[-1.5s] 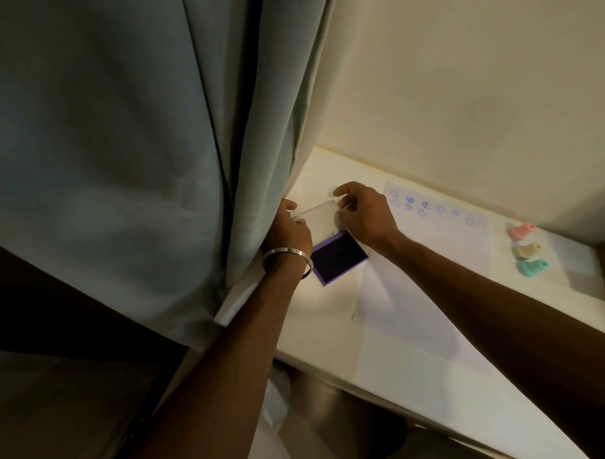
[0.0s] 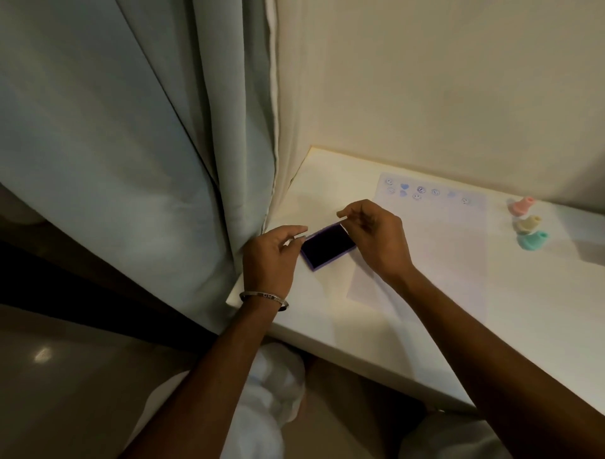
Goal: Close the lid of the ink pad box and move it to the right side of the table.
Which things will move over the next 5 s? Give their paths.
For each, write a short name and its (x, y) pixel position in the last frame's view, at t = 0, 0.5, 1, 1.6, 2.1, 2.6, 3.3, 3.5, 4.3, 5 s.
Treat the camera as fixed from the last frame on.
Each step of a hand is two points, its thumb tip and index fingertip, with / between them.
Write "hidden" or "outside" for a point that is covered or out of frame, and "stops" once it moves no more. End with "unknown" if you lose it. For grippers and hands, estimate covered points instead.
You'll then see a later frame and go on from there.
purple ink pad box: (328, 246) (328, 246) (326, 246) (323, 245) (322, 244) (321, 246) (354, 239) (392, 239) (544, 281) (547, 281)
whitish ink pad lid: (322, 228) (327, 239) (325, 243) (322, 242) (321, 241) (320, 243) (354, 236) (394, 235) (550, 278) (552, 278)
left hand: (300, 236)/(300, 225) (315, 261)/(314, 245) (329, 268)/(305, 233) (329, 260)/(305, 229) (320, 260)/(296, 226) (311, 259)/(298, 225) (344, 252)/(329, 209) (381, 252)/(370, 209) (531, 292)/(513, 246) (529, 289)/(509, 240)
right hand: (351, 222)/(343, 216) (360, 238)/(351, 231) (353, 247)/(343, 236) (339, 253)/(334, 238) (331, 258)/(333, 222) (328, 258)/(327, 219) (358, 253)/(364, 214) (396, 255)/(404, 215) (536, 298)/(558, 257) (535, 299)/(562, 252)

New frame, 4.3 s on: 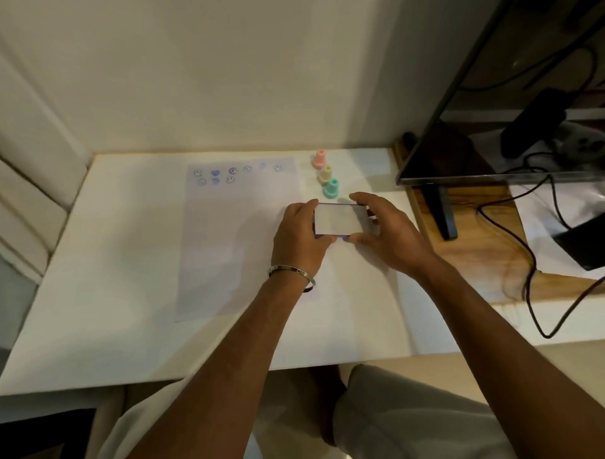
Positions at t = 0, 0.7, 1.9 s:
left hand: (336, 235)/(314, 199) (336, 233)/(310, 194) (221, 244)/(199, 207)
right hand: (347, 238)/(351, 196) (345, 239)/(353, 191) (234, 254)/(252, 222)

